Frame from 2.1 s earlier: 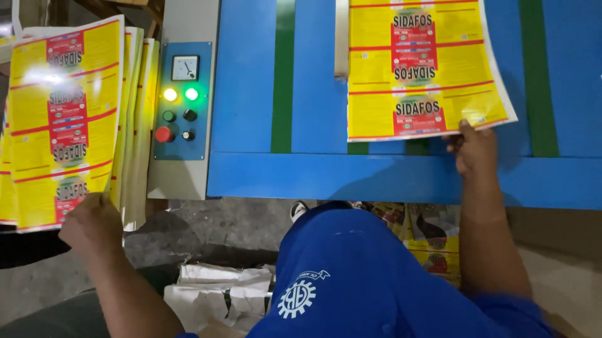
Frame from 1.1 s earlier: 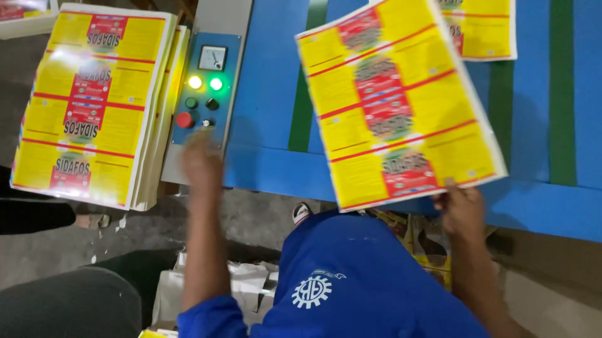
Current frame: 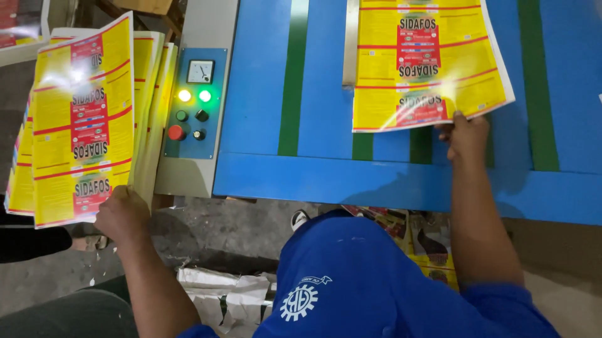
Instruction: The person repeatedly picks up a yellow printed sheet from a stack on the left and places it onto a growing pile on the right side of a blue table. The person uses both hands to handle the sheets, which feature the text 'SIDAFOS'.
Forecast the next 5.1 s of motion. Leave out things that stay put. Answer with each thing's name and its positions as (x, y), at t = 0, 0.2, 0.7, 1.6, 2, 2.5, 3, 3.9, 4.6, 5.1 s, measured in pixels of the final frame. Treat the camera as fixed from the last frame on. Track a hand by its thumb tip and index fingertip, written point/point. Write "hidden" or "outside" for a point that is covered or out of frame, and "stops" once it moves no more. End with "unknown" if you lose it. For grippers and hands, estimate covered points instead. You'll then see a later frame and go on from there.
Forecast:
yellow SIDAFOS sheet: (420, 47) (420, 27) (412, 10) hidden hidden hidden hidden hidden hidden hidden
yellow SIDAFOS sheet: (87, 122) (85, 121) (246, 107) (417, 86) (426, 44) (424, 19) (424, 19) hidden hidden hidden
yellow SIDAFOS sheet: hidden (24, 174) (24, 174) (69, 123) (87, 125) (255, 117) (379, 100) (417, 26) (417, 26) hidden
yellow SIDAFOS sheet: hidden hidden hidden hidden hidden (73, 117) (73, 117) (108, 125) (335, 100) (438, 108)
yellow SIDAFOS sheet: hidden hidden hidden hidden hidden hidden hidden (37, 154) (37, 154) (73, 125)
left hand: (129, 187)/(127, 198) (139, 172)/(139, 181) (349, 161)/(341, 150) (113, 204)/(116, 210) (123, 185)/(125, 189) (353, 145)/(348, 143) (155, 170)/(138, 168) (182, 168)/(181, 166) (263, 145)/(250, 132) (131, 204)/(116, 211)
right hand: (457, 110)/(454, 103) (459, 92)/(452, 95) (330, 174)/(331, 158) (467, 177)/(464, 172) (474, 111)/(468, 111) (343, 181)/(342, 162) (462, 190)/(461, 185) (458, 130)/(457, 125) (411, 165)/(406, 169) (489, 202)/(490, 195)

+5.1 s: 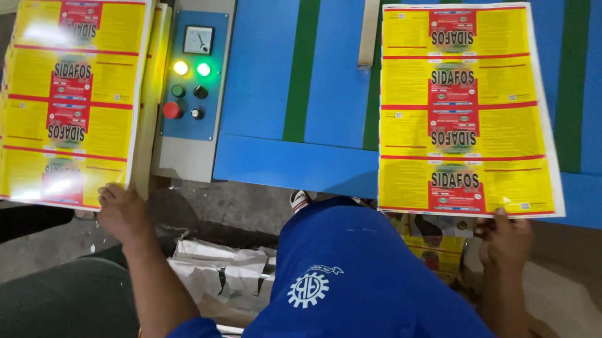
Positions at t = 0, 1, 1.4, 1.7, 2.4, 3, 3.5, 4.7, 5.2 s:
yellow SIDAFOS sheet: (458, 108) (437, 23) (437, 23) (437, 23) hidden hidden hidden hidden hidden
yellow SIDAFOS sheet: (71, 103) (195, 135) (326, 104) (449, 116) (448, 66) (450, 2) (450, 2) hidden hidden
yellow SIDAFOS sheet: hidden (69, 120) (69, 120) (69, 120) (92, 106) (225, 107) (408, 98) (444, 1) (444, 1)
yellow SIDAFOS sheet: hidden hidden hidden hidden outside outside outside (74, 147) (269, 125)
left hand: (131, 188)/(115, 194) (324, 146)/(322, 142) (260, 143)/(253, 124) (147, 172)/(105, 178) (158, 166)/(158, 165) (346, 157)/(333, 129) (162, 158)/(133, 152) (196, 172)/(195, 173) (337, 155)/(321, 133)
right hand: (498, 207)/(499, 200) (359, 172)/(354, 156) (428, 162)/(423, 162) (469, 182)/(467, 183) (475, 150)/(473, 144) (341, 183)/(342, 149) (474, 183)/(472, 185) (428, 150)/(425, 140) (382, 162)/(377, 162)

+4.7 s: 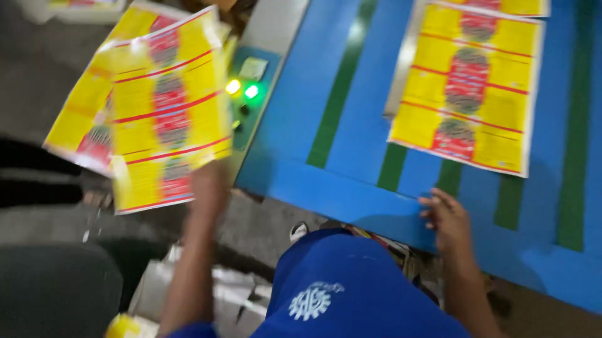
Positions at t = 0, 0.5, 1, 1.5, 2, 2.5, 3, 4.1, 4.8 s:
yellow SIDAFOS sheet: (169, 113) (306, 138) (482, 164) (478, 116) (504, 60) (504, 60) (504, 60) hidden hidden
yellow SIDAFOS sheet: (83, 113) (83, 113) (83, 113) (170, 79) (228, 108) (352, 127) (475, 159) (472, 55) (472, 55)
yellow SIDAFOS sheet: hidden hidden hidden hidden (168, 80) (168, 80) (168, 80) (210, 127) (453, 151)
left hand: (220, 172)/(219, 173) (353, 182)/(342, 159) (165, 168)/(142, 164) (151, 172)/(145, 176) (266, 159)/(265, 162) (289, 153)/(286, 138) (165, 171)/(136, 169) (300, 158)/(299, 155) (165, 162)/(135, 155)
right hand: (435, 197)/(434, 188) (391, 200)/(386, 199) (510, 278)/(512, 275) (491, 204)/(491, 199) (393, 198)/(391, 187) (408, 208)/(401, 208) (504, 262)/(504, 260) (352, 197)/(353, 180) (495, 261)/(496, 258)

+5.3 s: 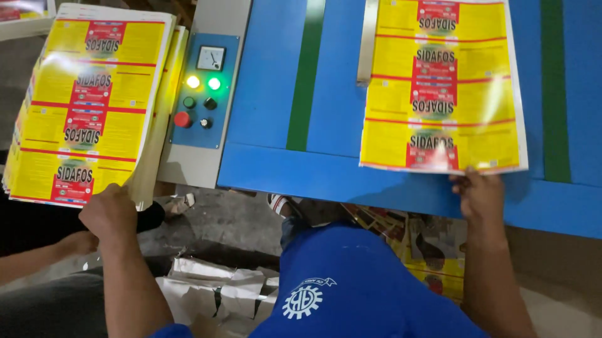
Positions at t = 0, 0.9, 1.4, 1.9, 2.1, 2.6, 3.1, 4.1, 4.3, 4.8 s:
yellow SIDAFOS sheet: (437, 83) (415, 13) (415, 13) hidden hidden hidden hidden hidden hidden hidden
yellow SIDAFOS sheet: (89, 108) (250, 143) (427, 104) (436, 88) (440, 70) (434, 41) (434, 41) hidden hidden hidden
yellow SIDAFOS sheet: hidden (79, 113) (79, 113) (93, 105) (93, 113) (206, 140) (392, 104) (418, 37) stops
yellow SIDAFOS sheet: hidden hidden hidden hidden hidden (62, 122) (62, 122) (85, 117) (115, 149) (275, 134)
left hand: (121, 191)/(119, 200) (357, 167)/(345, 163) (134, 181)/(104, 186) (114, 193)/(113, 201) (112, 197)/(112, 199) (305, 158)/(303, 157) (153, 164)/(135, 158) (121, 197)/(119, 205) (213, 175)/(212, 175) (300, 159)/(290, 146)
right hand: (469, 165)/(468, 160) (342, 188)/(340, 182) (482, 201)/(482, 196) (468, 170)/(467, 165) (471, 144)/(468, 139) (343, 186)/(337, 170) (455, 185)/(454, 177) (473, 152)/(472, 146) (410, 173)/(405, 165) (373, 178)/(369, 173)

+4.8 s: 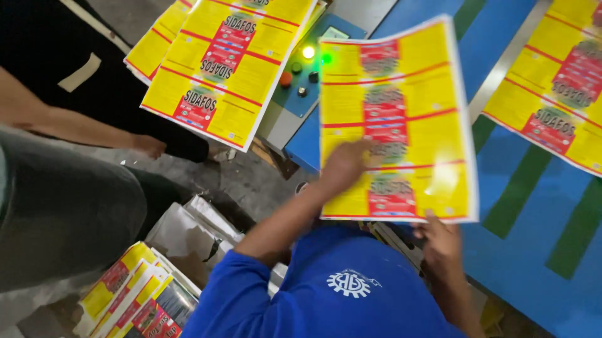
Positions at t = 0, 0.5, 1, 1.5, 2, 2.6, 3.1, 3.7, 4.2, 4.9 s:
yellow SIDAFOS sheet: (390, 124) (549, 201) (567, 151) outside outside outside hidden hidden hidden hidden
yellow SIDAFOS sheet: (229, 52) (230, 49) (289, 58) (373, 99) (444, 133) (533, 186) (556, 134) (589, 79) (589, 79) hidden
yellow SIDAFOS sheet: (155, 47) (155, 47) (155, 47) (155, 47) (155, 47) (220, 35) (269, 45) (388, 113) (537, 186) (556, 154)
yellow SIDAFOS sheet: hidden hidden hidden hidden hidden hidden (243, 36) (243, 36) (243, 36) (281, 48)
left hand: (375, 161)/(371, 145) (221, 133)/(216, 133) (283, 126)/(278, 130) (377, 171)/(382, 167) (283, 125)/(282, 114) (196, 118)/(193, 122) (253, 117)/(248, 119) (431, 199)/(430, 181) (224, 121)/(207, 114) (249, 122)/(243, 125)
right hand: (430, 211)/(427, 205) (546, 319)/(555, 312) (526, 242)/(529, 234) (428, 226)/(429, 212) (489, 239)/(490, 234) (531, 310)/(535, 306) (555, 231)/(550, 226) (412, 210)/(414, 196) (548, 313)/(547, 308) (541, 251)/(541, 244)

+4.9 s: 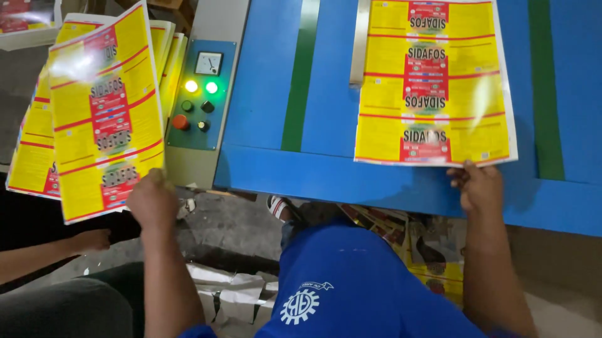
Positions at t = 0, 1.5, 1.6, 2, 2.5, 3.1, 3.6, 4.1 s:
yellow SIDAFOS sheet: (106, 115) hidden (365, 143) (417, 57) (442, 21) (442, 21) hidden hidden
yellow SIDAFOS sheet: (34, 150) (104, 93) (117, 99) (125, 111) (184, 125) (373, 106) (449, 111) (433, 67)
yellow SIDAFOS sheet: hidden hidden hidden (62, 118) (62, 118) (62, 118) (90, 110) (116, 127)
left hand: (163, 175)/(159, 181) (150, 164)/(147, 164) (144, 160)/(145, 162) (190, 161)/(184, 164) (250, 169)/(250, 170) (222, 157)/(216, 144) (124, 195)/(121, 201) (136, 183)/(134, 191)

